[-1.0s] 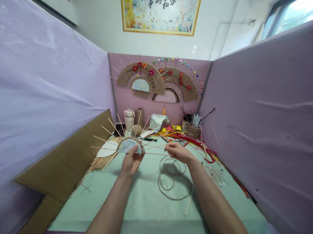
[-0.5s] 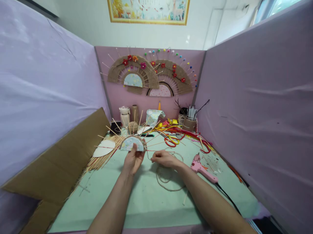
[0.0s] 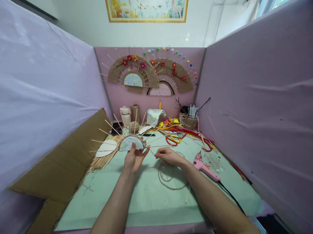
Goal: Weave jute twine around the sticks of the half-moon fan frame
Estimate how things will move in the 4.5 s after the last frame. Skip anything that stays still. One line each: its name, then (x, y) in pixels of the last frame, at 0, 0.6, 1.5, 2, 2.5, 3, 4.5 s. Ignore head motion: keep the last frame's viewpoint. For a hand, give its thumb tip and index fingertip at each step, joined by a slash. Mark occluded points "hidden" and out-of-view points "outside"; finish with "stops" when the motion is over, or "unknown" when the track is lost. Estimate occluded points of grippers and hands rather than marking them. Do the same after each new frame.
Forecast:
half-moon fan frame with sticks: (132, 143) (131, 143) (130, 144) (129, 143) (129, 143) (129, 143) (141, 145)
jute twine strand: (168, 169) (167, 168) (167, 168) (167, 167) (167, 167) (167, 169) (166, 161)
left hand: (135, 141)/(138, 139) (134, 141)/(137, 139) (131, 141)/(134, 136) (132, 141)/(133, 139) (132, 141)/(132, 139) (132, 141)/(133, 140) (146, 145)/(147, 144)
right hand: (154, 155)/(157, 158) (156, 154)/(158, 157) (158, 151)/(160, 155) (159, 148)/(162, 151) (159, 147)/(163, 151) (156, 151)/(161, 155) (163, 141)/(165, 145)

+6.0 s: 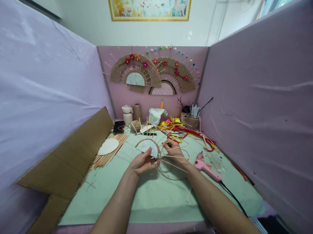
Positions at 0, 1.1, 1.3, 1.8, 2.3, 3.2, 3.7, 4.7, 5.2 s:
half-moon fan frame with sticks: (148, 147) (146, 146) (145, 145) (142, 144) (136, 142) (150, 149) (150, 149) (138, 142) (146, 146)
left hand: (152, 147)/(155, 149) (151, 147)/(153, 147) (149, 146)/(152, 146) (147, 145)/(149, 143) (141, 142)/(141, 141) (154, 153)/(157, 152) (154, 152)/(159, 151) (144, 144)/(146, 140) (150, 148)/(152, 147)
right hand: (163, 143)/(164, 146) (165, 140)/(167, 144) (166, 139)/(168, 143) (165, 139)/(167, 143) (173, 137)/(174, 139) (169, 136)/(170, 139) (171, 135)/(172, 138) (174, 134)/(175, 137) (178, 132)/(179, 134)

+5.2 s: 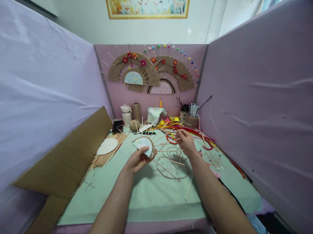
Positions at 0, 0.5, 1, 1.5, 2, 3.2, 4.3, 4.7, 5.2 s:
half-moon fan frame with sticks: (144, 145) (155, 155) (152, 150) (143, 145) (140, 143) (141, 144) (156, 154) (149, 148) (145, 146)
left hand: (149, 148)/(151, 146) (158, 160)/(163, 162) (155, 153)/(158, 152) (148, 146)/(150, 144) (144, 144)/(146, 142) (147, 145)/(148, 143) (160, 158)/(161, 155) (154, 151)/(154, 147) (150, 148)/(151, 145)
right hand: (177, 131)/(177, 133) (164, 138)/(166, 141) (169, 135)/(170, 139) (182, 128)/(181, 133) (177, 130)/(177, 134) (178, 130)/(178, 134) (170, 134)/(171, 138) (172, 132)/(174, 137) (179, 129)/(180, 135)

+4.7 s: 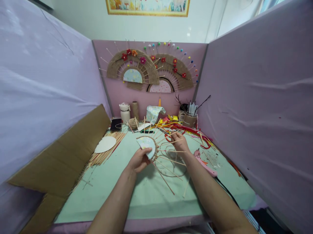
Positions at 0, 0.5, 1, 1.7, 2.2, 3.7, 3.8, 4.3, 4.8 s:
half-moon fan frame with sticks: (148, 146) (144, 145) (148, 148) (157, 157) (156, 161) (149, 154) (149, 155) (157, 165) (154, 163)
left hand: (152, 149)/(153, 145) (149, 147)/(149, 144) (152, 152)/(152, 148) (158, 161)/(163, 159) (160, 157)/(162, 158) (152, 151)/(155, 148) (153, 151)/(156, 147) (160, 163)/(164, 160) (159, 160)/(161, 158)
right hand: (171, 131)/(172, 136) (178, 128)/(178, 134) (178, 127)/(180, 135) (171, 131)/(172, 137) (169, 132)/(171, 138) (180, 128)/(181, 127) (177, 129)/(178, 127) (160, 139)/(160, 136) (167, 135)/(167, 131)

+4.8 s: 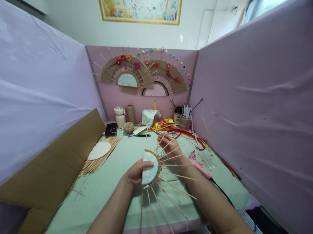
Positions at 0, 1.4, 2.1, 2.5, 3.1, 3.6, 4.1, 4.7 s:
half-moon fan frame with sticks: (150, 168) (150, 171) (152, 175) (152, 173) (150, 175) (152, 179) (155, 179) (154, 180)
jute twine strand: (167, 161) (165, 157) (162, 154) (161, 151) (168, 151) (165, 150) (169, 156) (164, 154)
left hand: (154, 164)/(157, 162) (155, 168)/(158, 166) (156, 159)/(162, 167) (157, 162)/(160, 163) (157, 163)/(161, 168) (158, 168)/(164, 169) (160, 162)/(166, 164) (162, 166)/(167, 165)
right hand: (162, 138)/(162, 135) (162, 138)/(163, 135) (159, 141)/(159, 138) (163, 138)/(164, 135) (178, 130)/(179, 128) (157, 143)/(158, 140) (149, 149)/(149, 146) (168, 135)/(168, 132)

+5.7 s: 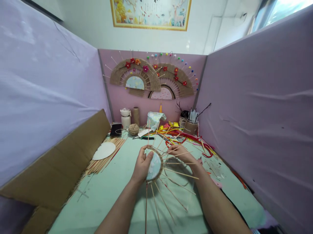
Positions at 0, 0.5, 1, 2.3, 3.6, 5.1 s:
half-moon fan frame with sticks: (154, 164) (155, 172) (158, 170) (156, 167) (154, 167) (151, 165)
jute twine strand: (174, 168) (178, 165) (177, 166) (174, 174) (174, 172) (172, 176)
left hand: (153, 151)/(151, 146) (161, 159)/(160, 155) (162, 157)/(160, 153) (159, 155)/(156, 150) (154, 152)/(152, 149) (149, 150)/(147, 148)
right hand: (167, 151)/(168, 153) (186, 135)/(185, 141) (182, 134)/(182, 137) (165, 155)/(167, 154) (172, 148)/(176, 149) (163, 153)/(167, 154)

